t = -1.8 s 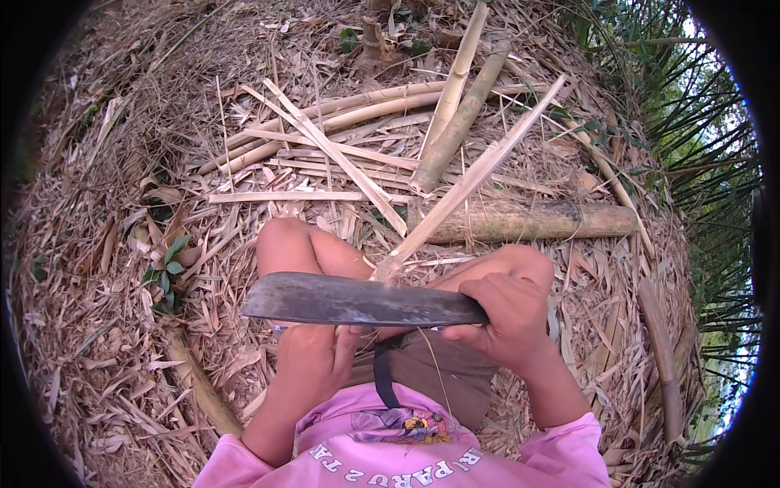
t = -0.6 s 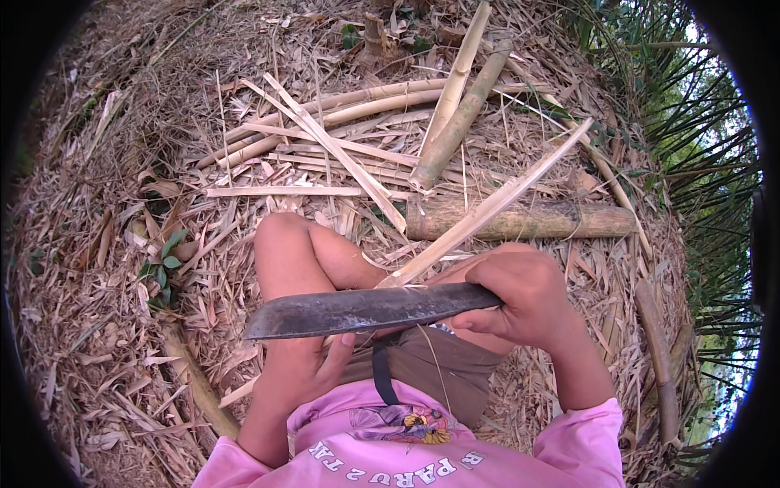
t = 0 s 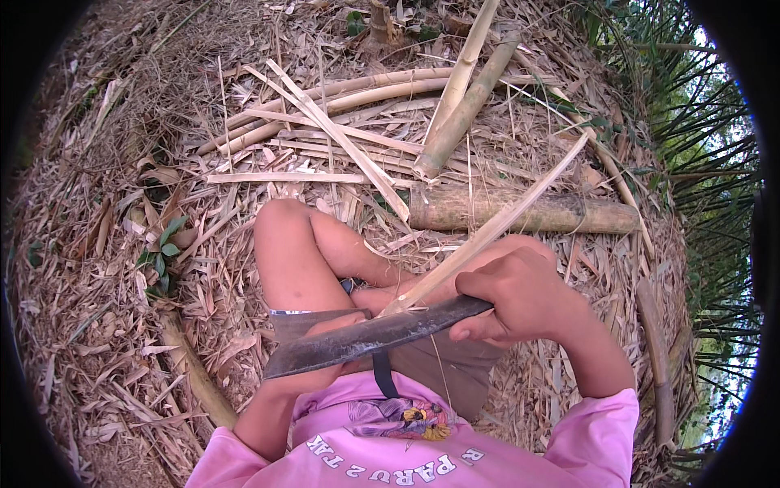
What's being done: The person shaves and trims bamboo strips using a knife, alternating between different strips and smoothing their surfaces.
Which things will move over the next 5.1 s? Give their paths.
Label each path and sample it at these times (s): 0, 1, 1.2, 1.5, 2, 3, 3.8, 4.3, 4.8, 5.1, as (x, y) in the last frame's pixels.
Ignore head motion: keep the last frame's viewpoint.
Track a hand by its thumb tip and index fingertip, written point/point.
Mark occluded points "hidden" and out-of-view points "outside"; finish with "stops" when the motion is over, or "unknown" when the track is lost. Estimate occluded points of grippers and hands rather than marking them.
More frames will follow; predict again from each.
machete with a wooden handle: (400, 328) (416, 268) (421, 244) (382, 255) (484, 162) (380, 262) (531, 160) (398, 269) (396, 285) (412, 269)
long pale bamboo strip: (427, 284) (424, 244) (407, 263) (400, 245) (404, 274) (403, 243) (395, 276) (409, 250) stops
left hand: (365, 328)/(370, 348) (376, 304)/(376, 329) (380, 303)/(382, 327) (380, 306)/(382, 317) (367, 338)/(366, 370) (378, 314)/(383, 324) (361, 349)/(364, 360) (380, 323)/(387, 328) (381, 330)/(381, 336) (374, 337)/(374, 341)
right hand: (448, 340)/(479, 299) (445, 281)/(495, 256) (447, 272)/(495, 259) (418, 286)/(457, 277) (506, 192)/(523, 219) (397, 290)/(448, 286) (541, 204)/(543, 235) (418, 298)/(464, 292) (425, 292)/(473, 281) (451, 259)/(491, 261)

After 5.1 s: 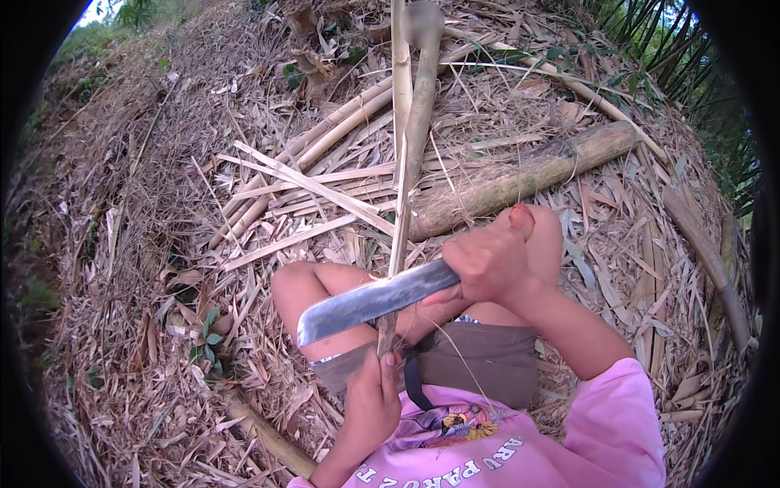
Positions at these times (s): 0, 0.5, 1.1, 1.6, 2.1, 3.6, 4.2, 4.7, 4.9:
machete with a wooden handle: (402, 289) (418, 251) (386, 319) (392, 358) (392, 367) (440, 215) (424, 256) (395, 281) (401, 242)
long pale bamboo strip: (395, 273) (386, 285) (399, 288) (407, 302) (418, 309) (428, 295) (389, 292) (399, 305) (394, 291)
left hand: (386, 361)/(392, 364) (376, 355)/(396, 352) (384, 348)/(398, 346) (392, 343)/(413, 353) (400, 347)/(418, 367) (403, 344)/(420, 372) (380, 338)/(406, 360) (380, 344)/(400, 371) (376, 344)/(396, 373)
right hand: (435, 267)/(478, 251) (445, 276)/(475, 270) (417, 334)/(445, 318) (414, 370)/(454, 330) (409, 371)/(459, 321) (468, 242)/(523, 219) (454, 269)/(501, 260) (419, 298)/(475, 266) (423, 261)/(477, 232)

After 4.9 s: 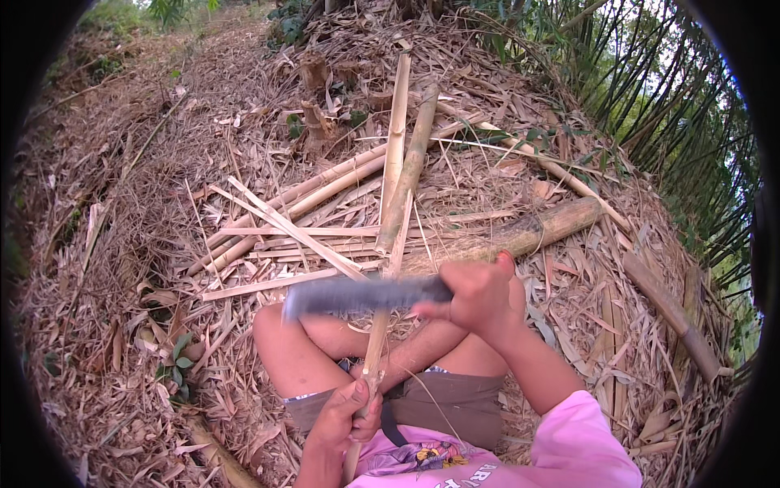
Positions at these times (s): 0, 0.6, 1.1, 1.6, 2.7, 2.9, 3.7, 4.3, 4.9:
machete with a wooden handle: (390, 293) (385, 340) (423, 220) (403, 287) (398, 289) (395, 271) (398, 292) (501, 161) (379, 307)
long pale bamboo strip: (378, 335) (381, 324) (371, 335) (327, 341) (381, 322) (382, 320) (389, 329) (377, 320) (384, 340)
left hand: (359, 381)/(375, 408) (353, 384)/(368, 415) (351, 391)/(367, 418) (307, 369)/(349, 383) (365, 373)/(372, 346) (375, 374)/(380, 362) (369, 355)/(387, 381) (355, 367)/(375, 393) (361, 363)/(381, 393)
right hand: (409, 309)/(454, 289) (405, 333)/(449, 296) (446, 240)/(479, 250) (424, 311)/(426, 338) (435, 324)/(437, 316) (442, 300)/(448, 302) (431, 309)/(463, 277) (511, 181)/(515, 205) (412, 321)/(452, 288)

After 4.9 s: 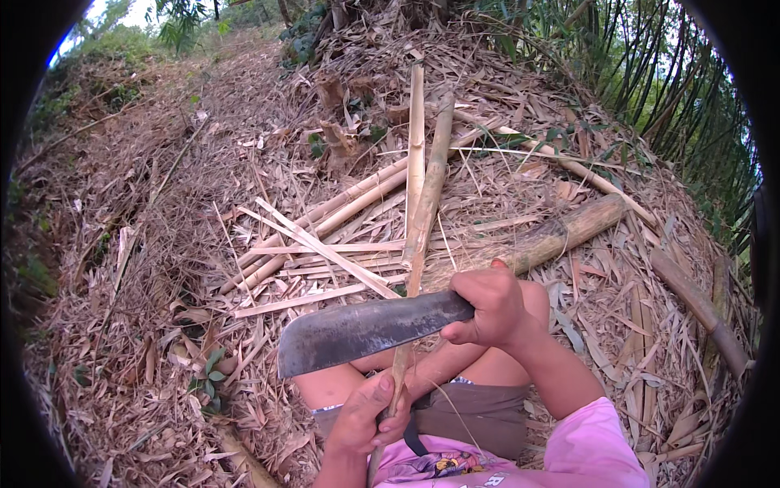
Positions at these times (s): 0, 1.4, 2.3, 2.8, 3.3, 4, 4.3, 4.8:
machete with a wooden handle: (396, 322) (421, 255) (404, 298) (467, 235) (491, 354) (443, 320) (396, 269) (392, 295)
long pale bamboo strip: (401, 354) (405, 330) (383, 340) (394, 325) (350, 328) (384, 323) (395, 323) (399, 324)
left hand: (379, 375)/(398, 403) (385, 372)/(399, 399) (372, 376)/(389, 389) (379, 373)/(393, 393) (344, 344)/(358, 363) (377, 351)/(386, 371) (386, 357)/(389, 381) (390, 358)/(396, 376)
right hand: (427, 335)/(467, 301) (446, 279)/(489, 254) (428, 301)/(472, 269) (475, 235)/(475, 277) (452, 390)/(447, 387) (461, 356)/(462, 357) (429, 294)/(468, 280) (427, 296)/(478, 273)

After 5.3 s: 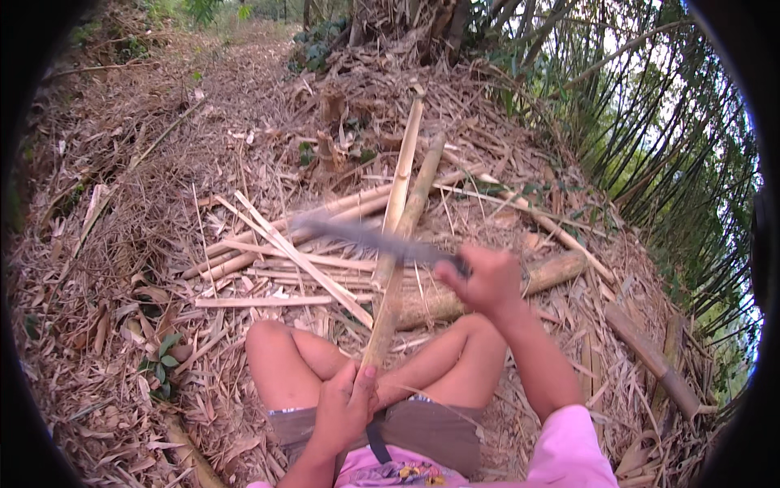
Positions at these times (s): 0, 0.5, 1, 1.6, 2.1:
machete with a wooden handle: (400, 248) (386, 279) (407, 237) (397, 260) (429, 201)
right hand: (428, 271)/(469, 269) (424, 299)/(460, 290) (452, 257)/(442, 287) (441, 264)/(435, 305) (467, 232)/(448, 276)

